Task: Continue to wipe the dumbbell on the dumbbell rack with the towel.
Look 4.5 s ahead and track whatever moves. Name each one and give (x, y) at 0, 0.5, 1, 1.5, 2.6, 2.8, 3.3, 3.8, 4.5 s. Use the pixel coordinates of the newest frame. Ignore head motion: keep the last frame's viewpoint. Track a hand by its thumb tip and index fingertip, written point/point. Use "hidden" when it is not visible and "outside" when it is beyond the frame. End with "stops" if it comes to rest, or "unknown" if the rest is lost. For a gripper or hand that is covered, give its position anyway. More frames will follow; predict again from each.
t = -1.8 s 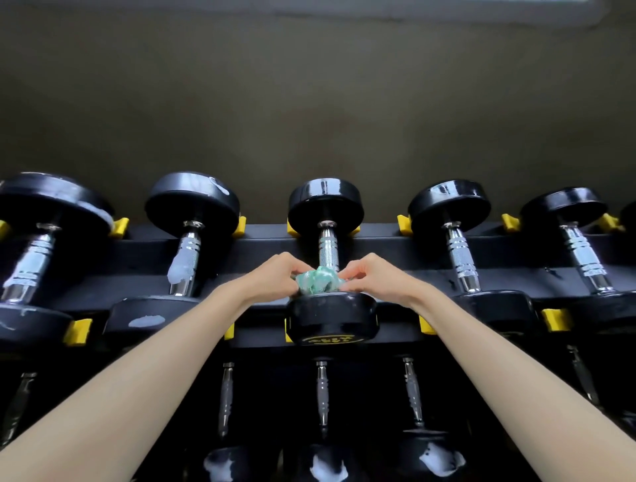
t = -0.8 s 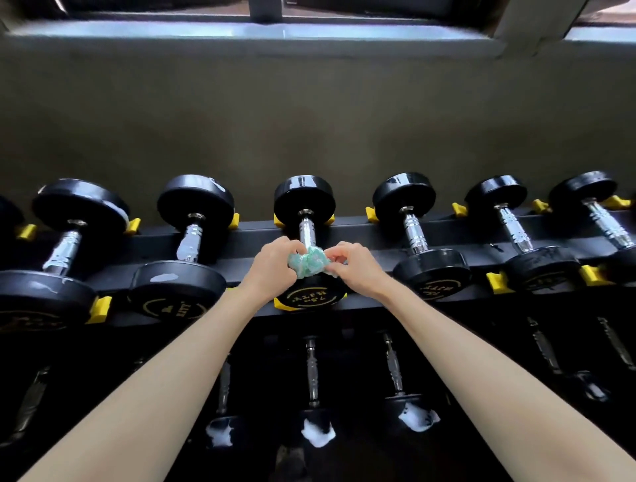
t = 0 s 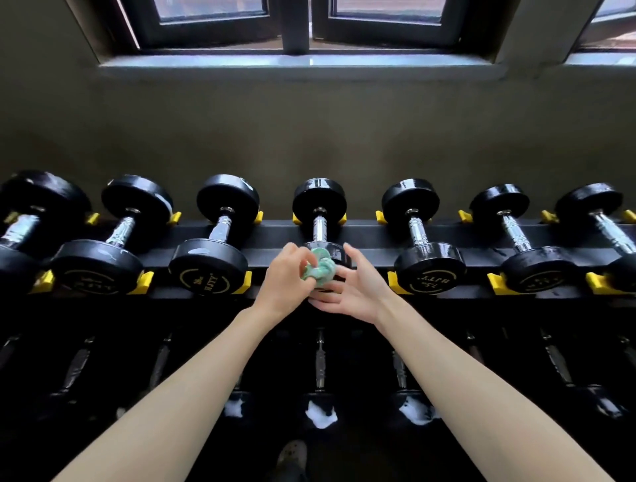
green patterned towel: (320, 267) (355, 241) (296, 229) (311, 205) (250, 253) (240, 251) (192, 245) (183, 233) (180, 212)
left hand: (309, 275)/(314, 264) (280, 246)/(290, 230) (270, 231)/(282, 224) (279, 201)/(287, 188) (175, 242)/(187, 239) (163, 248)/(182, 238) (154, 254)/(171, 233) (150, 220)/(167, 213) (176, 215)/(175, 204)
right hand: (337, 249)/(312, 270) (355, 238)/(359, 228) (298, 225)/(294, 226) (315, 195)/(321, 201) (254, 260)/(250, 242) (244, 256)/(240, 241) (198, 256)/(190, 238) (194, 231)/(182, 222) (203, 208)/(194, 206)

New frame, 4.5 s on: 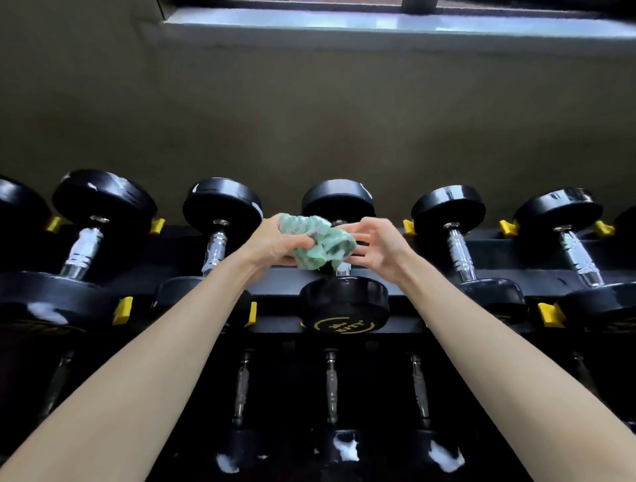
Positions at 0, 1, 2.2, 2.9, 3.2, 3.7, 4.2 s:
green patterned towel: (318, 241) (363, 273) (332, 226) (329, 263) (328, 266) (345, 242) (364, 196)
left hand: (318, 247)/(307, 229) (358, 281)/(358, 275) (307, 230)/(326, 214) (313, 267)/(334, 258) (316, 276)/(334, 269) (333, 243)/(350, 232) (353, 203)/(353, 186)
right hand: (347, 236)/(333, 232) (404, 297)/(387, 272) (356, 226)/(347, 220) (357, 267)/(348, 260) (355, 276)/(352, 274) (359, 239)/(352, 233) (379, 185)/(368, 193)

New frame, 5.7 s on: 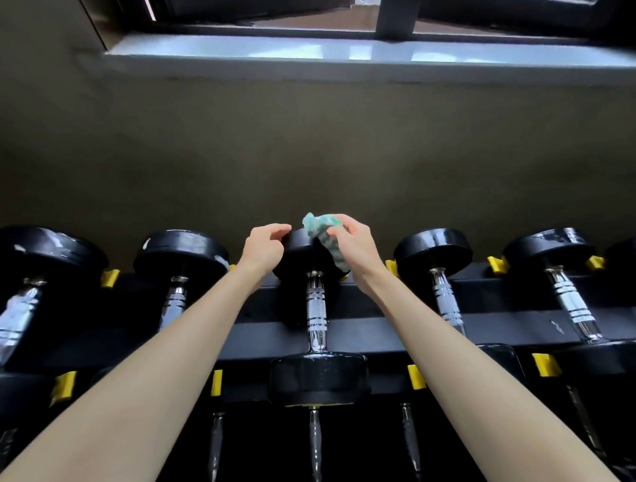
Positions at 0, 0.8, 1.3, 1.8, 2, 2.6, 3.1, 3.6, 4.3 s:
green patterned towel: (325, 234) (319, 337) (312, 381) (239, 373) (225, 370) (161, 360) (102, 386) (10, 450) (70, 449)
left hand: (264, 251)/(287, 230) (266, 337)/(296, 332) (255, 349)/(280, 351) (59, 378)/(96, 350) (56, 377)/(99, 344) (63, 394)/(105, 367) (28, 388)/(78, 355) outside/(29, 418) (54, 430)/(61, 422)
right hand: (330, 234)/(315, 223) (313, 334)/(301, 339) (307, 353)/(290, 357) (250, 373)/(230, 358) (231, 367)/(223, 344) (162, 381)/(170, 351) (86, 425)/(77, 410) (31, 422)/(12, 404) (121, 407)/(114, 357)

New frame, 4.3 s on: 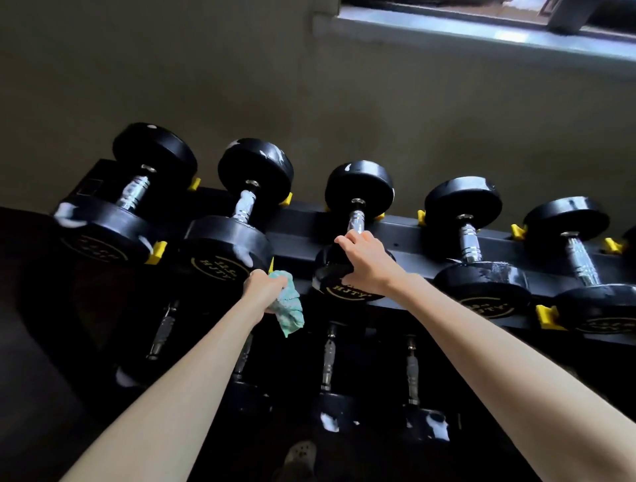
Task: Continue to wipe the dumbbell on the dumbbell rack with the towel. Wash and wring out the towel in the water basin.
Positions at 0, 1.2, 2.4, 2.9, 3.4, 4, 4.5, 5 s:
green patterned towel: (286, 303) (325, 286) (351, 183) (350, 199) (345, 229) (397, 200) outside hidden
left hand: (282, 285)/(275, 285) (306, 272)/(317, 265) (352, 190)/(359, 167) (340, 202)/(351, 185) (335, 234)/(350, 221) (388, 201)/(403, 191) outside unknown
right hand: (344, 273)/(337, 239) (365, 276)/(367, 240) (369, 203)/(371, 192) (368, 204)/(365, 198) (361, 233)/(358, 229) (417, 201)/(412, 202) outside unknown

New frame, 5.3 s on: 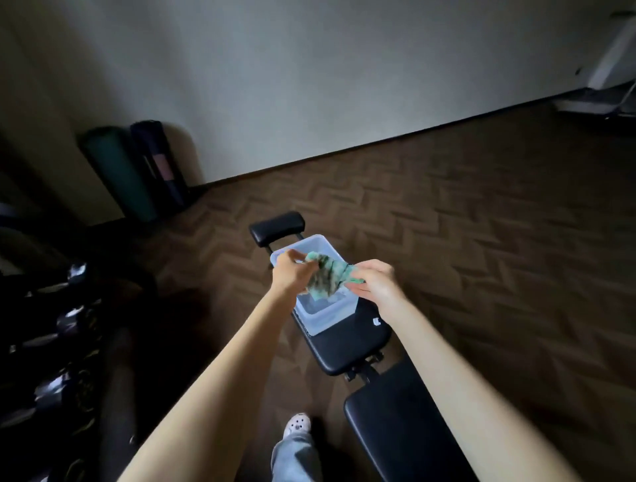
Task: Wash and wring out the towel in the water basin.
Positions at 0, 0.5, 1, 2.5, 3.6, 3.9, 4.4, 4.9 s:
green patterned towel: (329, 274) (320, 271) (313, 289) (322, 292) (319, 277) (314, 255) (312, 285) (311, 282)
left hand: (316, 264)/(312, 264) (303, 264)/(305, 263) (312, 298)/(311, 290) (316, 286)/(317, 288) (312, 270)/(311, 270) (310, 248)/(310, 249) (306, 293)/(308, 293) (310, 276)/(311, 280)
right hand: (351, 277)/(351, 270) (343, 275)/(341, 276) (330, 294)/(325, 283) (336, 287)/(333, 293) (333, 278)/(330, 280) (331, 248)/(334, 246) (332, 291)/(329, 297) (321, 280)/(319, 282)

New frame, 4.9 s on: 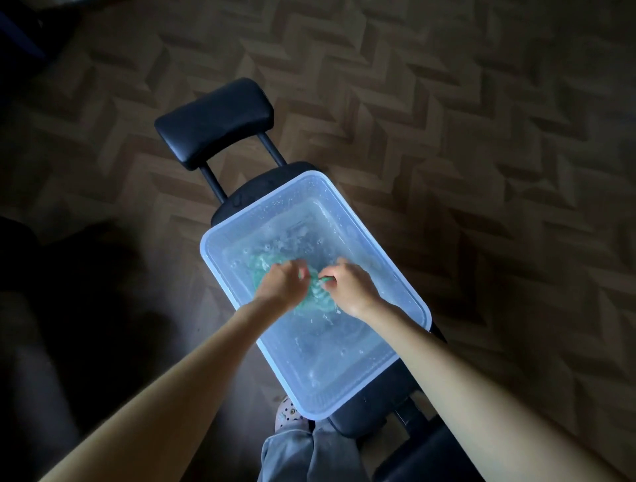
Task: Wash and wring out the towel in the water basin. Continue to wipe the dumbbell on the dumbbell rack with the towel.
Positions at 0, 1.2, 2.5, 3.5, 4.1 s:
green patterned towel: (303, 283) (319, 268) (323, 257) (311, 272) (305, 251)
left hand: (300, 272)/(302, 275) (306, 261)/(316, 249) (271, 268)/(332, 233) (313, 286)/(307, 267) (280, 239)/(285, 223)
right hand: (326, 278)/(319, 275) (286, 295)/(286, 256) (310, 296)/(318, 279) (345, 283)/(336, 257) (312, 288)/(321, 239)

